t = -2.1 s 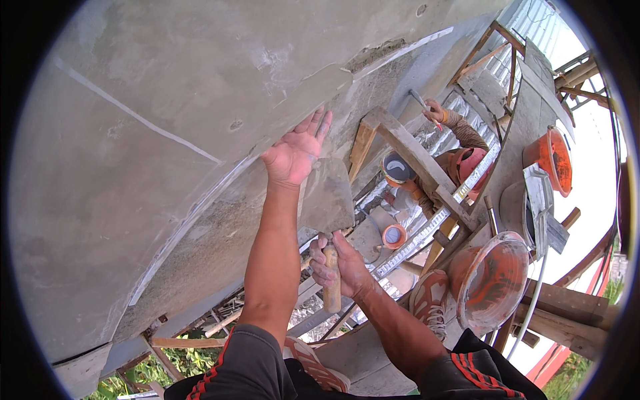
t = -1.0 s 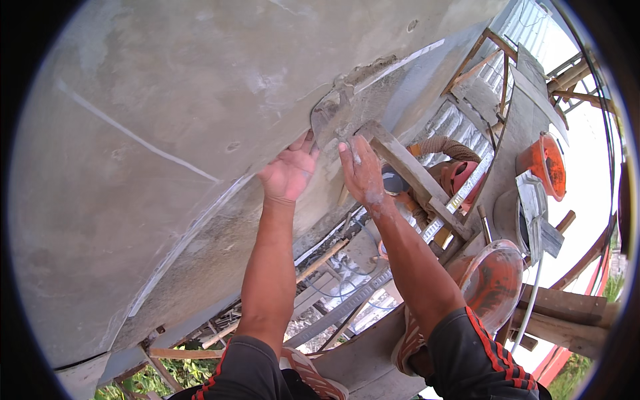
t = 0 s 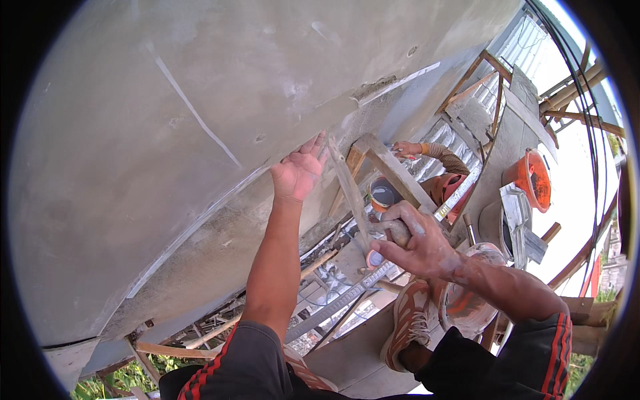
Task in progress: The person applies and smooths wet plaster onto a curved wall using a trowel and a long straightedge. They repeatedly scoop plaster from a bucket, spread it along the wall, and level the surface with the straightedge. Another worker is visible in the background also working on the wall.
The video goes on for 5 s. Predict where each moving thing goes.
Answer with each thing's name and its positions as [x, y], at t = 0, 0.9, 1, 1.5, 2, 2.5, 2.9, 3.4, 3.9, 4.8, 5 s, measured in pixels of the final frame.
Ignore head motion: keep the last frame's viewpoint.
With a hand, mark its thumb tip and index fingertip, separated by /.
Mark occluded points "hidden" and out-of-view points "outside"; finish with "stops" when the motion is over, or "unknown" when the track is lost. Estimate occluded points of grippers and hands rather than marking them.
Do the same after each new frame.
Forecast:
steel trowel with wooden handle: [360, 212] [490, 313] [485, 311] [478, 312] [489, 331] [476, 346] [464, 347] [449, 328] [474, 319] [454, 295] [454, 296]
right hand: [382, 243]/[387, 227] [503, 330]/[508, 325] [499, 330]/[503, 329] [489, 332]/[488, 338] [494, 334]/[483, 345] [481, 345]/[470, 359] [461, 351]/[453, 369] [448, 326]/[433, 343] [472, 321]/[458, 327] [473, 312]/[474, 309] [470, 314]/[473, 307]

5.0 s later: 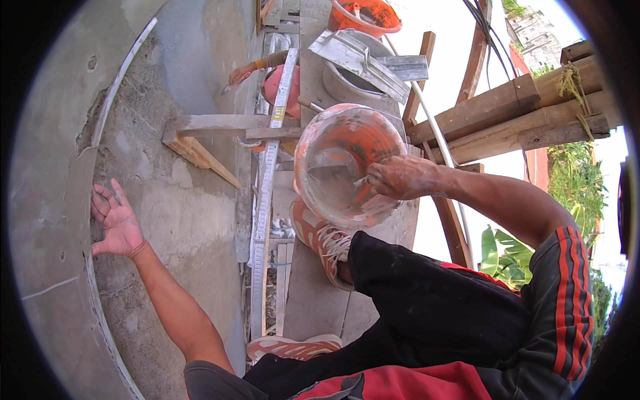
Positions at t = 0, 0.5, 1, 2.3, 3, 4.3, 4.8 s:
steel trowel with wooden handle: [345, 184] [360, 171] [302, 117] [119, 193] [145, 98] [134, 84] [129, 104]
right hand: [378, 188]/[379, 177] [397, 186]/[387, 165] [331, 179]/[327, 162] [143, 195]/[135, 184] [156, 121]/[160, 110] [144, 113]/[150, 104] [144, 125]/[151, 115]

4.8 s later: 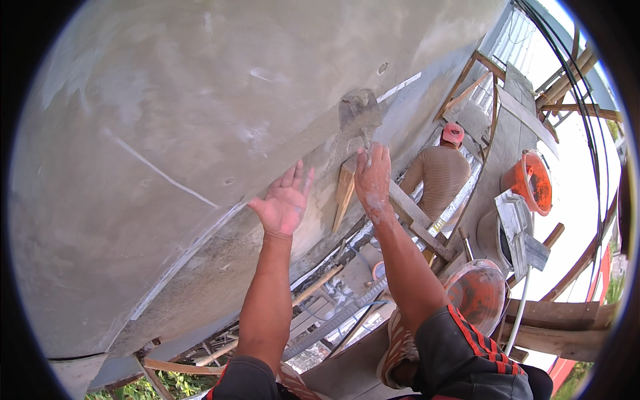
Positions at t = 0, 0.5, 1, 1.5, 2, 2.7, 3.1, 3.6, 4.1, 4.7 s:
steel trowel with wooden handle: [361, 120] [361, 117] [343, 152] [373, 118] [350, 130] [390, 101] [363, 123] [314, 162] [326, 152] [384, 164]
right hand: [361, 149]/[370, 147] [355, 143]/[358, 142] [347, 174]/[351, 171] [374, 144]/[381, 140] [361, 152]/[368, 146] [384, 130]/[390, 130] [361, 149]/[365, 149] [318, 191]/[324, 183] [333, 190]/[336, 184] [385, 167]/[374, 179]

